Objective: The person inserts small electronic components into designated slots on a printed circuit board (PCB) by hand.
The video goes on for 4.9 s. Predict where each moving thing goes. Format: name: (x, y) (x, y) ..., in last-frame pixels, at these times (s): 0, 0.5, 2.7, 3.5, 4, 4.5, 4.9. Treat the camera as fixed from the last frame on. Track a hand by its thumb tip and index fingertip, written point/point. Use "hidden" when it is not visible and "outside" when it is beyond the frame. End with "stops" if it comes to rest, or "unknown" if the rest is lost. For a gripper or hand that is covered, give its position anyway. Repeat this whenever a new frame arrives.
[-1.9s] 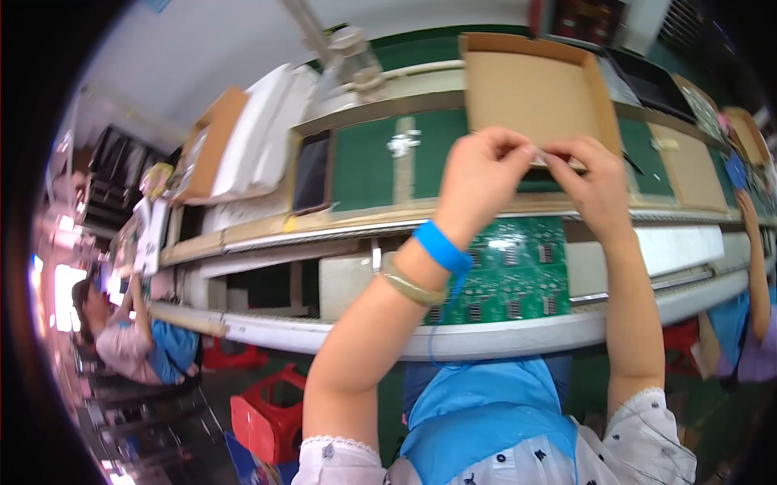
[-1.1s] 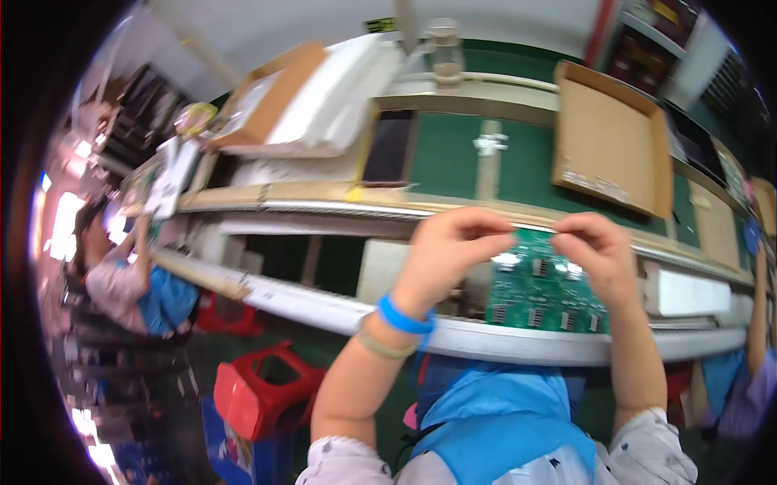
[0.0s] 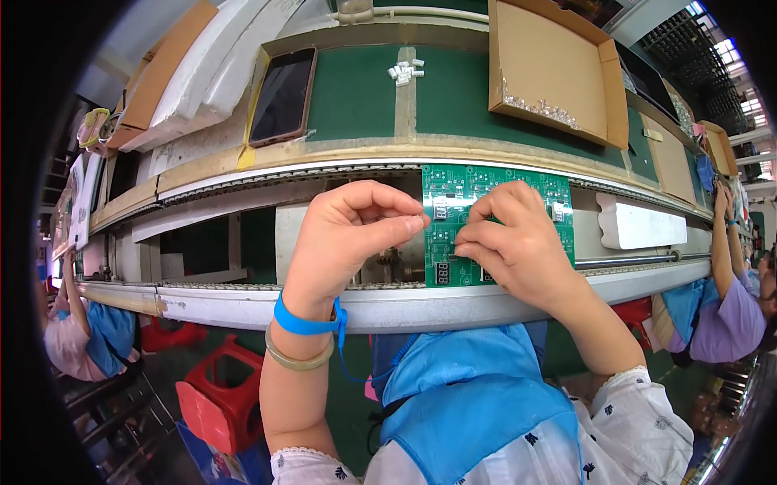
small white connector: hidden hidden hidden hidden hidden (404, 117) (413, 172)
small silver component: (429, 219) (427, 216) (435, 248) hidden hidden hidden hidden
left hand: (412, 223)/(413, 206) (416, 222)/(420, 206) (427, 252)/(425, 249) (397, 117)/(388, 106) (396, 88)/(385, 79) (396, 108)/(406, 105) (407, 169)/(417, 154)
right hand: (467, 253)/(469, 241) (461, 249)/(461, 239) (494, 211)/(501, 207) (442, 100)/(436, 90) (425, 79)/(421, 71) (509, 155)/(500, 145) (512, 171)/(505, 155)

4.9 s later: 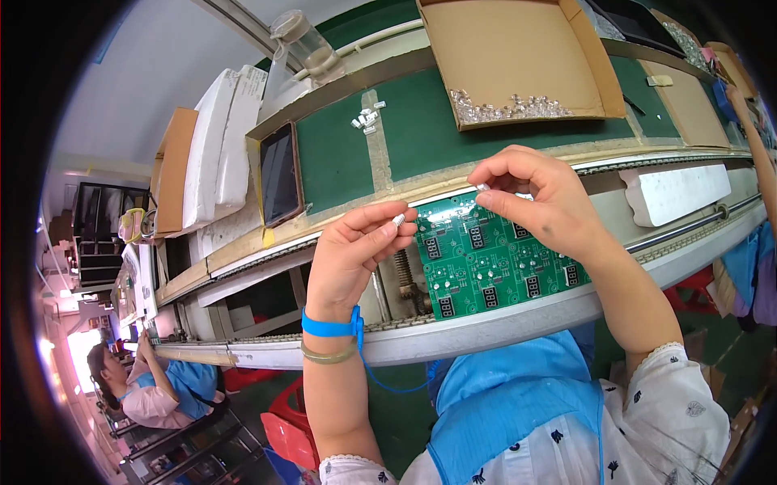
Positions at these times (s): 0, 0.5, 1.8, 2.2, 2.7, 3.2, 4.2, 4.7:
small white connector: (398, 221) (413, 237) (420, 237) (420, 239) hidden hidden hidden hidden
small white connector: (482, 188) (489, 184) (488, 184) (480, 197) (472, 207) (455, 217) (461, 228) (463, 229)
left hand: (390, 222)/(399, 201) (413, 249)/(410, 227) (413, 250)/(418, 242) (414, 243)/(417, 231) (461, 214)/(460, 202) (451, 228)/(454, 199) (451, 247)/(452, 225) (453, 244)/(453, 226)
right hand: (483, 198)/(477, 181) (491, 196)/(482, 178) (492, 195)/(484, 178) (487, 202)/(475, 188) (482, 219)/(467, 183) (477, 230)/(467, 204) (497, 195)/(496, 181) (498, 196)/(496, 181)

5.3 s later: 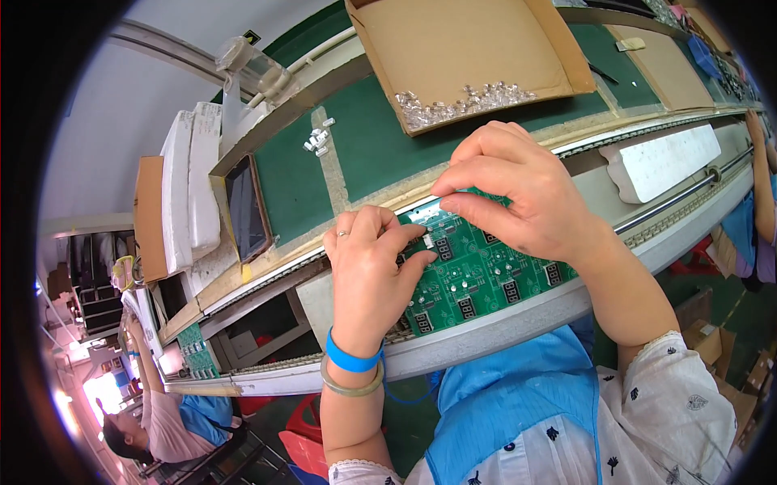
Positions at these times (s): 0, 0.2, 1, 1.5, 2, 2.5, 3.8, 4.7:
small white connector: hidden hidden hidden (442, 221) (474, 229) (471, 225) hidden hidden
small white connector: hidden hidden hidden hidden hidden hidden (570, 221) (534, 204)
left hand: (421, 256)/(415, 235) (365, 218)/(360, 205) (332, 164)/(333, 153) (434, 229)/(436, 203) (467, 244)/(466, 223) (465, 239)/(461, 221) (521, 232)/(516, 211) (504, 221)/(504, 210)
right hand: (453, 206)/(447, 190) (423, 162)/(421, 154) (329, 125)/(316, 119) (498, 170)/(488, 161) (527, 160)/(518, 150) (530, 162)/(520, 152) (544, 222)/(514, 180) (554, 148)/(540, 129)

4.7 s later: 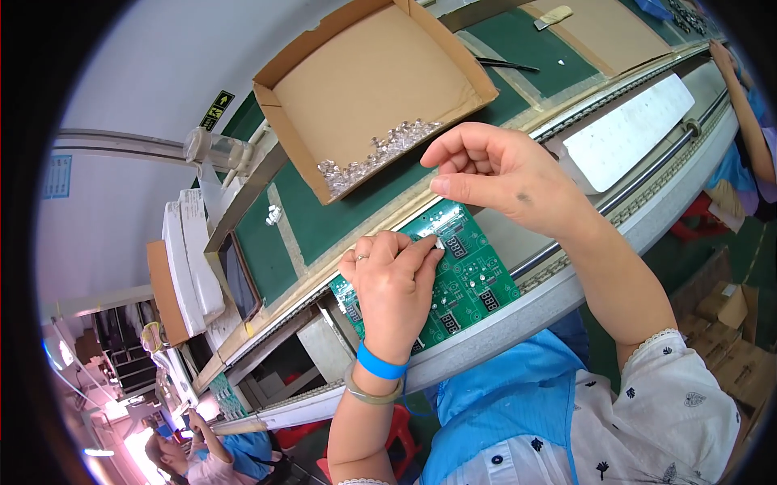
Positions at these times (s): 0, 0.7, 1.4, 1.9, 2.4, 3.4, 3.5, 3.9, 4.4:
small white connector: hidden hidden hidden hidden hidden (319, 314) (332, 332) (345, 354) (379, 362)
small white connector: hidden hidden hidden hidden hidden (274, 257) (292, 267) (368, 253) (404, 268)
left hand: (436, 255)/(432, 245) (435, 253)/(429, 242) (435, 255)/(431, 244) (435, 252)/(429, 240) (276, 242)/(268, 234) (320, 322)/(313, 301) (333, 341)/(325, 316) (350, 361)/(341, 343) (379, 366)/(380, 346)
right hand: (436, 188)/(428, 167) (434, 186)/(428, 169) (433, 191)/(427, 173) (433, 185)/(425, 167) (323, 219)/(319, 204) (284, 260)/(274, 247) (301, 277)/(291, 258) (373, 263)/(358, 243) (414, 277)/(393, 257)

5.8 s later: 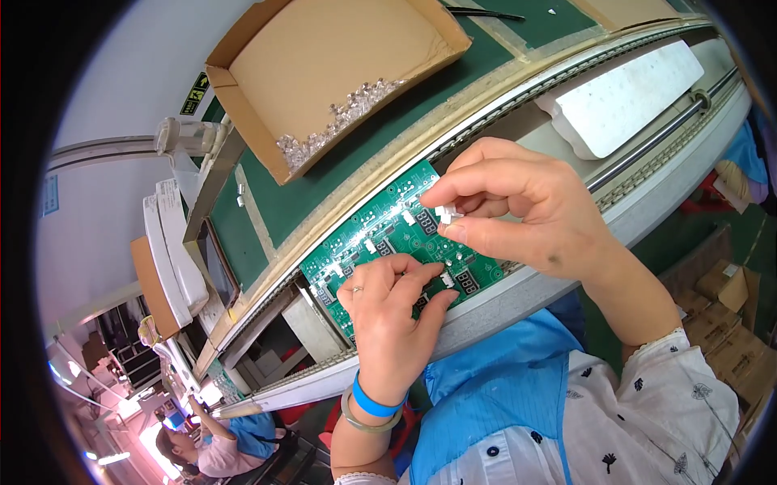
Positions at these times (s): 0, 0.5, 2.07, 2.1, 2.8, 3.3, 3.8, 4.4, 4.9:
small white connector: (446, 213) (445, 217) (410, 308) (412, 313) (410, 300) (412, 298) (409, 299) stops
small white connector: hidden hidden hidden hidden (445, 256) (447, 258) (450, 259) (409, 296) (388, 358)
left hand: (446, 296)/(438, 275) (441, 291)/(437, 277) (402, 324)/(400, 297) (404, 327)/(402, 300) (412, 315)/(405, 298) (413, 312)/(404, 296) unknown
right hand: (460, 229)/(433, 195) (460, 232)/(433, 200) (418, 324)/(404, 304) (417, 326)/(405, 308) (439, 277)/(446, 244) (442, 282)/(447, 244) (443, 284)/(449, 246) (422, 300)/(412, 283) (400, 361)/(377, 319)

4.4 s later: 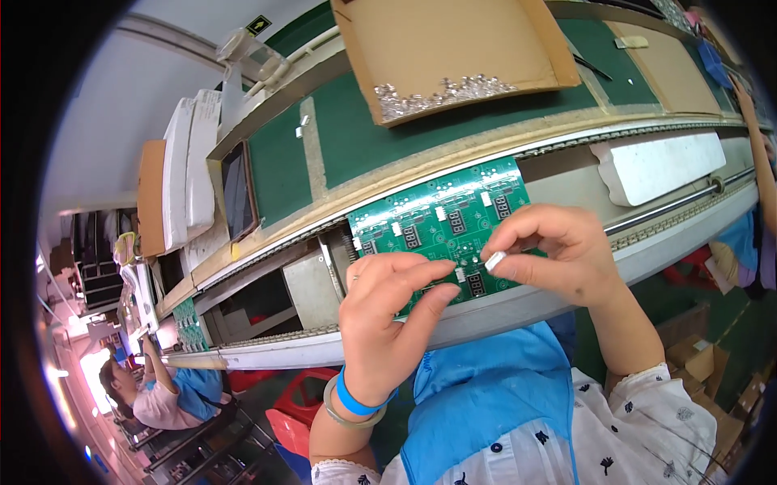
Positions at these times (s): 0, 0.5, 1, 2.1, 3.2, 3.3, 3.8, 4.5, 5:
small white connector: (494, 259) (446, 320) (412, 295) (418, 286) stops
small white connector: hidden hidden hidden hidden (437, 377) (440, 389) (427, 385) (404, 374) (381, 301)
left hand: (452, 295)/(448, 270) (438, 328)/(441, 309) (405, 308)/(406, 290) (381, 278)/(380, 264) (425, 379)/(434, 371) (429, 392)/(434, 385) (418, 379)/(428, 374) (402, 383)/(403, 362) (376, 310)/(371, 296)
right hand: (499, 268)/(495, 250) (455, 326)/(440, 280) (475, 263)/(465, 209) (479, 273)/(467, 217) (448, 389)/(416, 371) (450, 405)/(420, 386) (433, 401)/(412, 378) (410, 380)/(400, 362) (427, 336)/(421, 317)

